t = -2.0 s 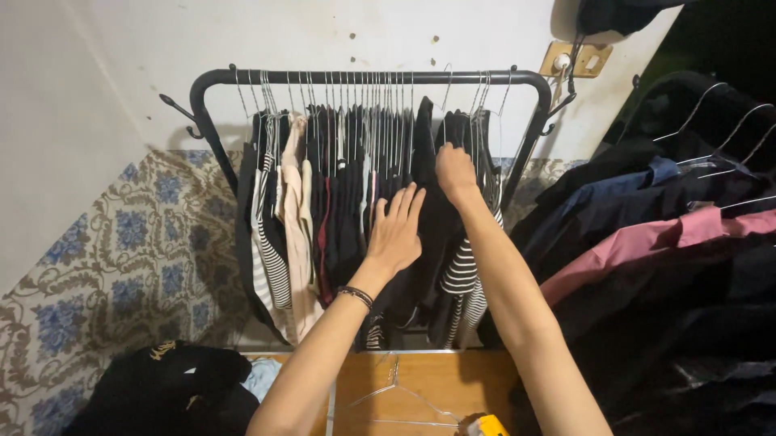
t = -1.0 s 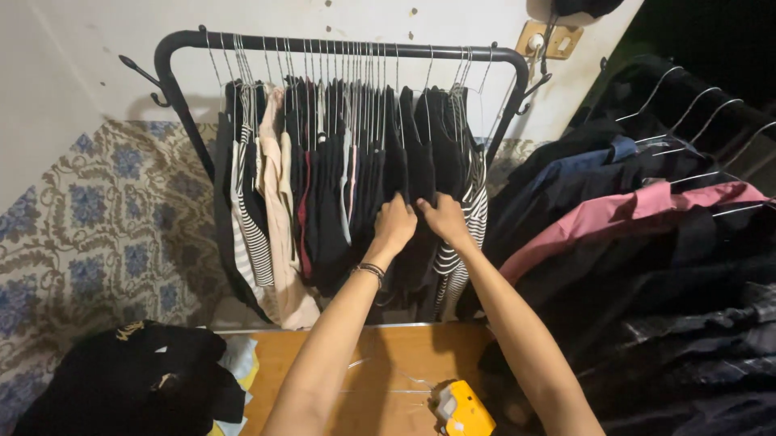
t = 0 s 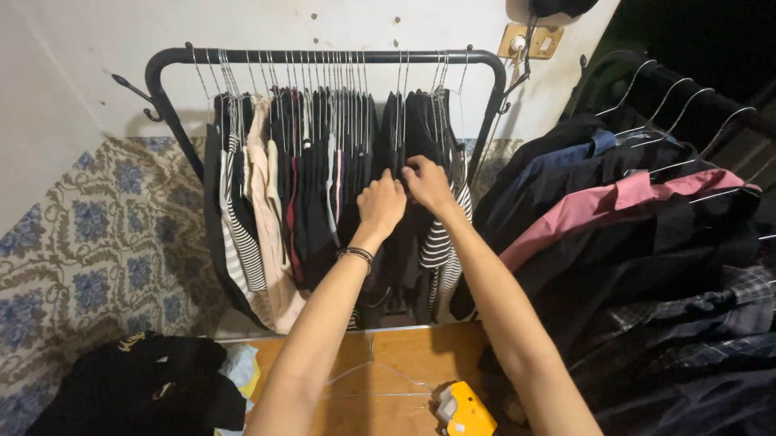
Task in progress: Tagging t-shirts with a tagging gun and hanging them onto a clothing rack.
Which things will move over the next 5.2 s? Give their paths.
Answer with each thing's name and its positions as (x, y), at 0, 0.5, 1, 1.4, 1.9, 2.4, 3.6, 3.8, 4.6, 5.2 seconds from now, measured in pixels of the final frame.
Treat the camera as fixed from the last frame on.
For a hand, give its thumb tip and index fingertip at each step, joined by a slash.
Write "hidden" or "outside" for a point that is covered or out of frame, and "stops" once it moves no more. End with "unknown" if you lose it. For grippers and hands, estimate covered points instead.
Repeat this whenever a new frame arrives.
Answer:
black t-shirt on wire hanger: (406, 206) (403, 204) (404, 205) (403, 203) (400, 196) (394, 195) (385, 213) stops
left hand: (398, 180)/(386, 168) (396, 178)/(389, 174) (405, 186)/(400, 168) (388, 180)/(368, 156) (411, 198)/(397, 174) (405, 259)/(392, 258) (365, 181)/(359, 161) (366, 186)/(366, 163) outside/(321, 417) outside
right hand: (407, 166)/(409, 161) (419, 163)/(422, 158) (412, 168)/(427, 154) (409, 182)/(414, 178) (408, 210)/(416, 194) (397, 244)/(414, 230) (402, 407)/(407, 394) (398, 427)/(397, 419) outside outside

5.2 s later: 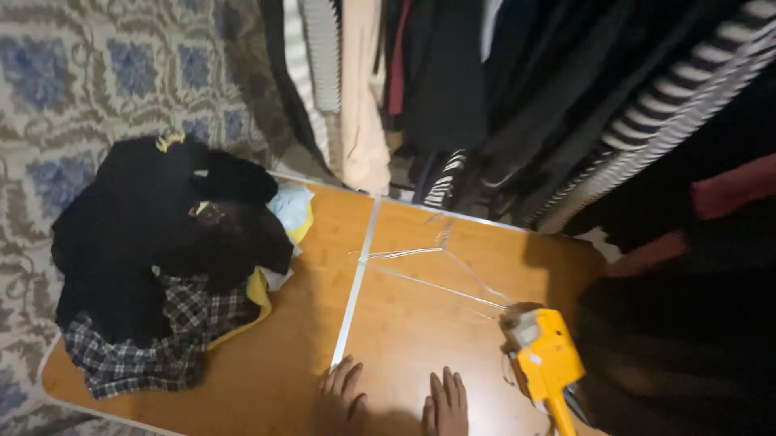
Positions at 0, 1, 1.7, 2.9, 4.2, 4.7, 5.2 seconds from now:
black t-shirt with yellow logo: (170, 179) (170, 179) (170, 179) (170, 179) (170, 179) (170, 179) (191, 249)
black t-shirt with red-orange graphic: (221, 224) (221, 224) (221, 224) (221, 224) (197, 356) (193, 347) (193, 347)
left hand: (363, 396)/(355, 365) (356, 414)/(349, 387) (359, 411)/(352, 389) (217, 285)/(196, 267) (240, 350)/(241, 348) (212, 300)/(199, 288) (164, 240)/(152, 234)
right hand: (432, 398)/(436, 376) (417, 405)/(423, 382) (420, 403)/(426, 380) (330, 386)/(338, 362) (331, 384)/(332, 372) stops

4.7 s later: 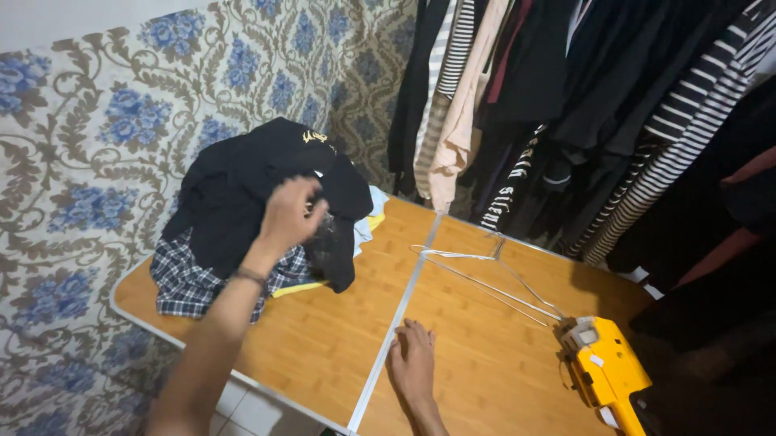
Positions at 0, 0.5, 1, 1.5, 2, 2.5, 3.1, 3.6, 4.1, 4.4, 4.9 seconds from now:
black t-shirt with yellow logo: (295, 163) (309, 165) (317, 137) (372, 201) (371, 264) (383, 304) (374, 317) (449, 363) (456, 368) (454, 352) (460, 377)
left hand: (324, 204)/(316, 189) (301, 137)/(292, 131) (324, 58)/(319, 56) (409, 74)/(401, 69) (475, 308)/(479, 255) (292, 249)/(303, 233) (297, 245)/(285, 243) (387, 409)/(416, 362) (478, 334)/(476, 318) (425, 293)/(431, 284) (428, 297)/(438, 285)
right hand: (396, 341)/(398, 331) (397, 339)/(398, 329) (393, 334)/(397, 324) (377, 312)/(421, 258) (441, 268)/(441, 247) (476, 296)/(450, 279) (470, 302)/(435, 291) (494, 315)/(483, 309) (479, 344)/(478, 328) (522, 341)/(505, 329) (592, 336)/(562, 322)

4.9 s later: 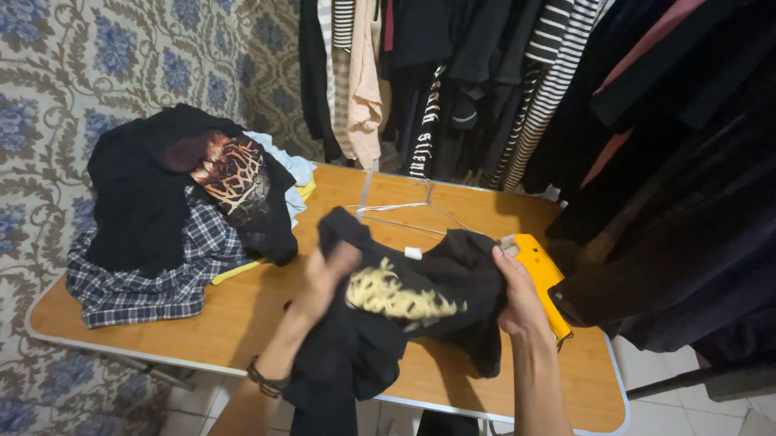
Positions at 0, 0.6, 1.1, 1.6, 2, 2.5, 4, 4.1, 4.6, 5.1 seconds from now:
black t-shirt with yellow logo: (394, 315) (439, 317) (450, 325) (398, 348) (408, 374) (424, 418) (393, 365) stops
left hand: (347, 250)/(356, 238) (474, 242)/(462, 212) (451, 277)/(456, 258) (356, 298)/(363, 292) (303, 319)/(309, 299) (188, 285)/(185, 253) (381, 273)/(378, 247) (381, 273)/(377, 247) (381, 273)/(378, 261) (390, 285)/(379, 260)
right hand: (496, 249)/(473, 244) (520, 314)/(507, 271) (451, 224)/(460, 194) (458, 303)/(451, 292) (545, 339)/(537, 305) (662, 318)/(670, 286) (435, 276)/(445, 257) (434, 277)/(445, 257) (424, 280)/(441, 258) (425, 280)/(441, 257)

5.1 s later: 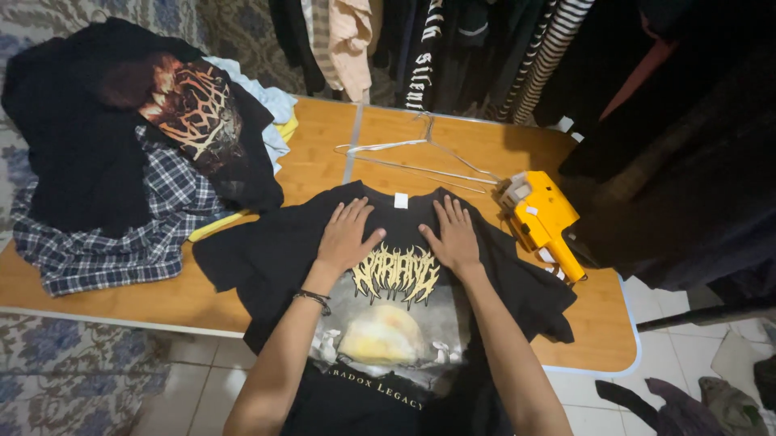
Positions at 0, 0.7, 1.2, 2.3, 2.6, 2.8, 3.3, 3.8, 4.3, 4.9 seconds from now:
yellow tagging gun: (542, 214) (542, 214) (542, 214) (542, 214) (542, 214) (541, 214) (541, 213) (530, 210) (450, 272) (441, 287)
left hand: (382, 235)/(370, 208) (383, 249)/(372, 206) (368, 232)/(371, 210) (362, 223)/(366, 222) (363, 224)/(367, 223) (365, 225)/(368, 223) (364, 226)/(367, 224) (361, 222)/(364, 221) (396, 259)/(395, 245) (391, 278)/(390, 277)
right hand: (421, 228)/(438, 202) (410, 253)/(431, 206) (422, 232)/(434, 207) (467, 232)/(472, 219) (544, 242)/(562, 220) (548, 250)/(578, 227) (544, 250)/(572, 238) (555, 254)/(569, 241) (498, 305)/(488, 281) (481, 315)/(473, 294)

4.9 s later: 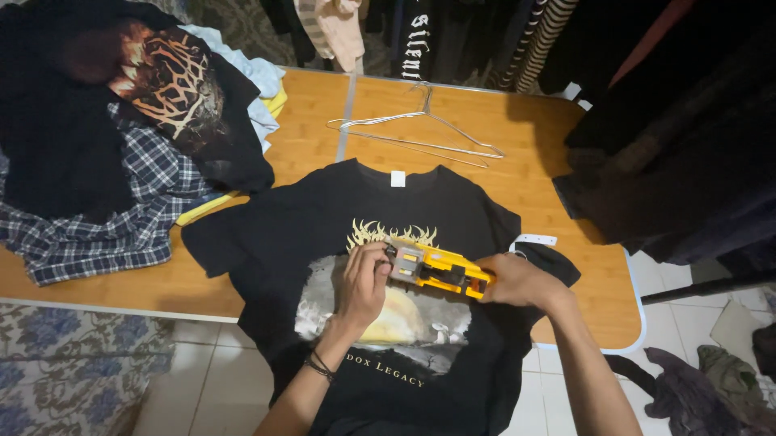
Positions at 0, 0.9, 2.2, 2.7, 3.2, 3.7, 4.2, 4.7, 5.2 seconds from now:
right hand: (482, 297)/(473, 275) (477, 285)/(474, 254) stops

